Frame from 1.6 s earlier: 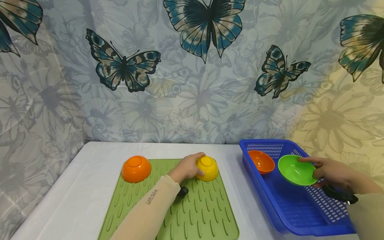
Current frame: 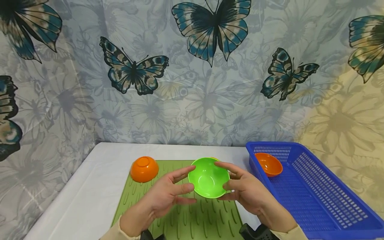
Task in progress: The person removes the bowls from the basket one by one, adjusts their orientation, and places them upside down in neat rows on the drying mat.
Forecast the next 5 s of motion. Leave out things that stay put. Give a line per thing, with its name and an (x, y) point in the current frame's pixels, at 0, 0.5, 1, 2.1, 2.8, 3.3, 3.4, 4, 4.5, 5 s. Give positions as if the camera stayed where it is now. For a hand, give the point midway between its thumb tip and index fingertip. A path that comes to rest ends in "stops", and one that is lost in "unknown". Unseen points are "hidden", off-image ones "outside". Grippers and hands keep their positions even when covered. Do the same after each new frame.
green plastic bowl: (209, 178) (201, 180) (191, 174) (203, 199) (193, 192) (156, 197) (149, 202) (135, 215) stops
left hand: (200, 176) (195, 175) (190, 175) (195, 217) (197, 192) (158, 197) (152, 201) (134, 215) (139, 213) (141, 213)
right hand: (223, 175) (217, 174) (229, 159) (214, 182) (204, 185) (168, 194) (161, 199) (145, 212) (145, 213) (149, 214)

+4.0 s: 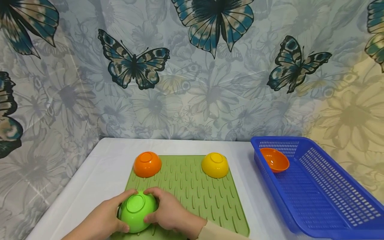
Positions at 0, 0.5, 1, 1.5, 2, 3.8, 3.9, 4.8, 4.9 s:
orange plastic bowl: (275, 160) (275, 160) (275, 160) (275, 160) (275, 160) (277, 161) (278, 161) (291, 160) (293, 160)
right hand: (147, 209) (148, 209) (152, 210) (170, 181) (263, 114) (296, 164) unknown

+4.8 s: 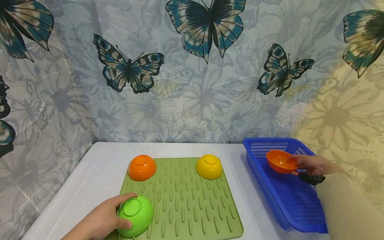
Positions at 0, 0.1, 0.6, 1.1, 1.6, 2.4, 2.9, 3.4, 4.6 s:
orange plastic bowl: (281, 160) (282, 160) (279, 158) (246, 167) (215, 186) (204, 186) (199, 185) (206, 193) (212, 201)

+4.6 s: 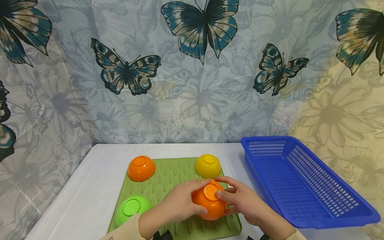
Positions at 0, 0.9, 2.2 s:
right hand: (220, 186) (225, 197) (226, 201)

